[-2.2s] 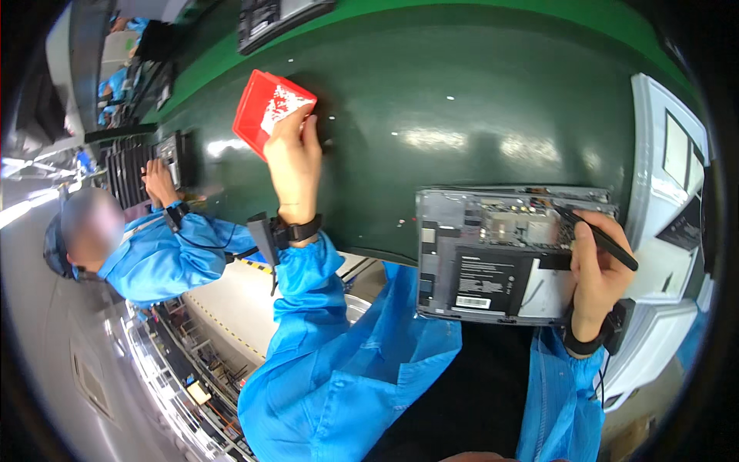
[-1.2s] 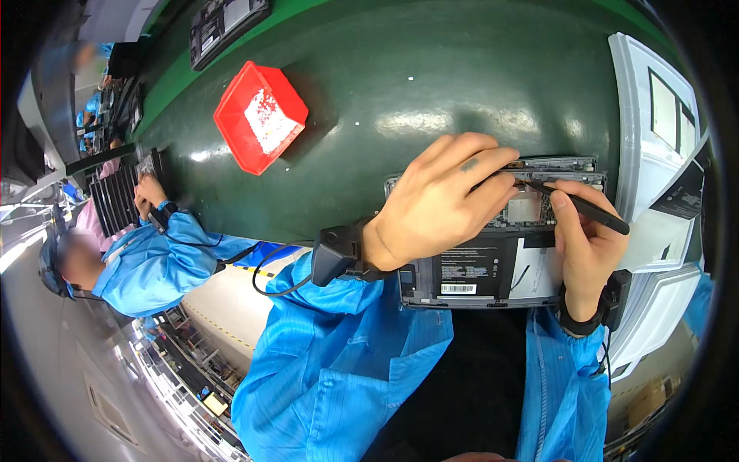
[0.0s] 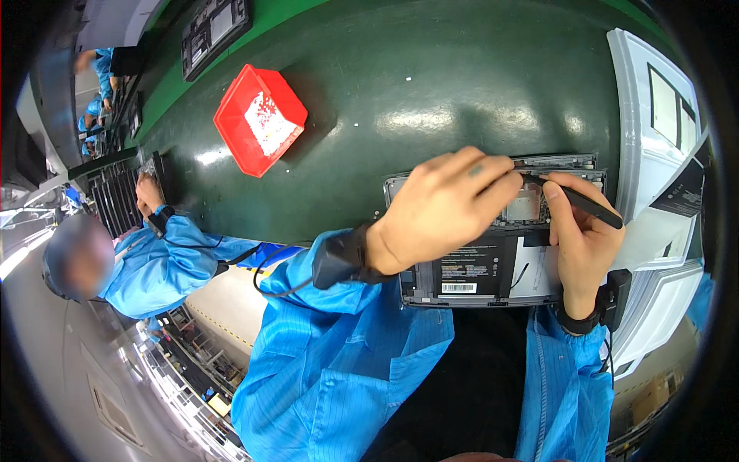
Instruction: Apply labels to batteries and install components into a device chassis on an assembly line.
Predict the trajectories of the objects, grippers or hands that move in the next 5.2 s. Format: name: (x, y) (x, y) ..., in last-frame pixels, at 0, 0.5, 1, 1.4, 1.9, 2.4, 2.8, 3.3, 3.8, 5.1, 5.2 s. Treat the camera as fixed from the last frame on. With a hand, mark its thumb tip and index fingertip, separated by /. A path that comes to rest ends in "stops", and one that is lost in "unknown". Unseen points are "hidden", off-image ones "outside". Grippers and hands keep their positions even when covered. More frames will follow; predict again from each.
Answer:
black tweezers: (577, 200) (569, 210) (559, 217) (575, 208) (622, 237) (639, 235) (601, 227) (561, 193) (566, 188) (554, 191) (554, 191)
open black device chassis with battery: (497, 238) (497, 238) (497, 238) (497, 238) (496, 238) outside (239, 19) stops
left hand: (496, 200)/(510, 177) (493, 210)/(509, 185) (488, 206)/(500, 184) (491, 203)/(502, 184) (394, 247)/(389, 215) outside (467, 116)/(468, 86) (501, 172)/(504, 157) (496, 172)/(500, 160) (487, 174)/(496, 159) (487, 174)/(496, 159)
right hand: (551, 188)/(553, 175) (545, 199)/(551, 182) (533, 201)/(540, 183) (547, 196)/(552, 180) (613, 242)/(614, 219) (621, 230)/(628, 205) (584, 219)/(593, 201) (535, 187)/(537, 167) (540, 180)/(543, 166) (527, 182)/(531, 166) (527, 182)/(531, 166)

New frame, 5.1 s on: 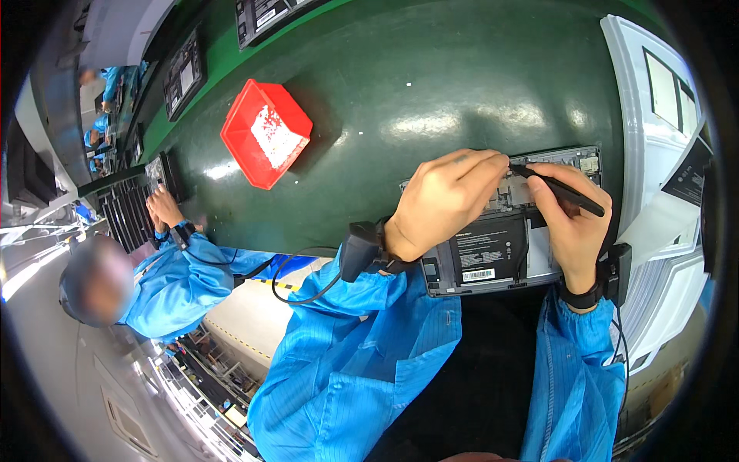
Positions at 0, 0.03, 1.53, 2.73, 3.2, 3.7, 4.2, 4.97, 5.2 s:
black tweezers: (561, 189) (561, 189) (577, 186) (572, 185) (571, 195) (560, 193) (571, 187) (627, 205) (606, 201)
open black device chassis with battery: (503, 223) (503, 223) (503, 223) (503, 223) (503, 223) (503, 223) (503, 223) (478, 161) (293, 15)
left hand: (494, 177)/(502, 161) (495, 177)/(502, 161) (485, 178)/(484, 154) (499, 169)/(496, 156) (485, 204)/(508, 170) (480, 204)/(504, 171) (486, 200)/(512, 169) (357, 154)/(356, 130) (192, 54)/(198, 43)
right hand: (534, 182)/(537, 166) (534, 182)/(537, 166) (553, 178)/(553, 162) (546, 177)/(549, 163) (547, 188)/(549, 170) (534, 186)/(535, 168) (546, 179)/(548, 163) (620, 212)/(620, 186) (584, 201)/(590, 184)

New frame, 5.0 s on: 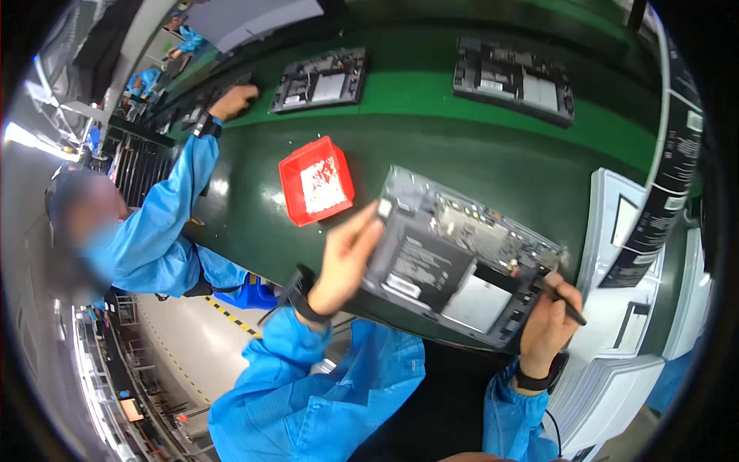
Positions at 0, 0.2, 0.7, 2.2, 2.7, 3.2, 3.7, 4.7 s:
black tweezers: (562, 303) (547, 302) (535, 310) (535, 313) (544, 307) (522, 308) stops
open black device chassis with battery: (460, 256) (370, 102) (397, 69) (391, 102) stops
open black device chassis with battery: (514, 82) (514, 82) (514, 82) (474, 312) stops
left hand: (379, 226)/(381, 210) (293, 90)/(296, 82) (342, 61)/(346, 64) (468, 275)/(451, 262) (493, 288)/(497, 279) (478, 287)/(487, 277) stops
right hand: (554, 306)/(559, 290) (530, 299)/(537, 288) (520, 304)/(526, 295) (515, 312)/(522, 299) (529, 296)/(532, 288) (504, 300)/(511, 289) stops

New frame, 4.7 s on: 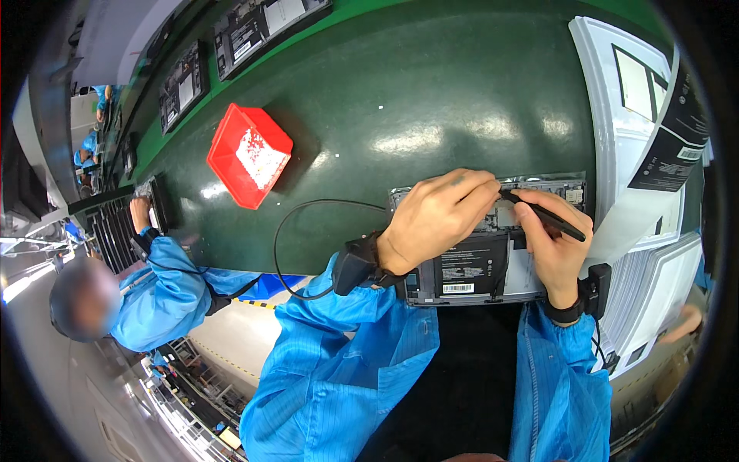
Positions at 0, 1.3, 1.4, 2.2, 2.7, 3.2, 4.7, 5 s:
black tweezers: (546, 216) (563, 211) (565, 210) (564, 203) (561, 206) (562, 204) (616, 204) (609, 226)
open black device chassis with battery: (490, 240) (490, 240) (490, 240) (490, 240) (490, 240) (490, 240) (481, 177) outside
left hand: (488, 202)/(492, 187) (249, 163)/(241, 148) (250, 169)/(243, 159) (493, 197)/(492, 183) (492, 194)/(487, 181) (480, 214)/(504, 186) (393, 176)/(384, 135) outside
right hand: (520, 209)/(521, 193) (539, 203)/(540, 192) (538, 202)/(540, 191) (540, 196)/(540, 185) (534, 197)/(535, 186) (534, 195)/(537, 183) (602, 194)/(607, 176) (593, 215)/(598, 196)

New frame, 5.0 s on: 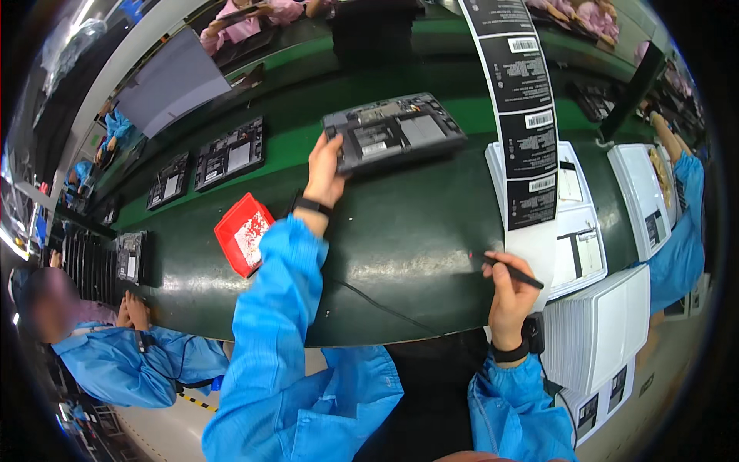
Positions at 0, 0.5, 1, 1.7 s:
open black device chassis with battery: (393, 133) (391, 109) stops
white plastic battery tray: (552, 219) (552, 219) (552, 219) (458, 220)
left hand: (341, 137)/(344, 129) (460, 282)/(468, 258) (430, 308)/(435, 299) (462, 279)/(473, 243)
right hand: (496, 268)/(498, 255) (493, 280)/(491, 268) (631, 216)/(631, 214) (553, 201)/(552, 190)

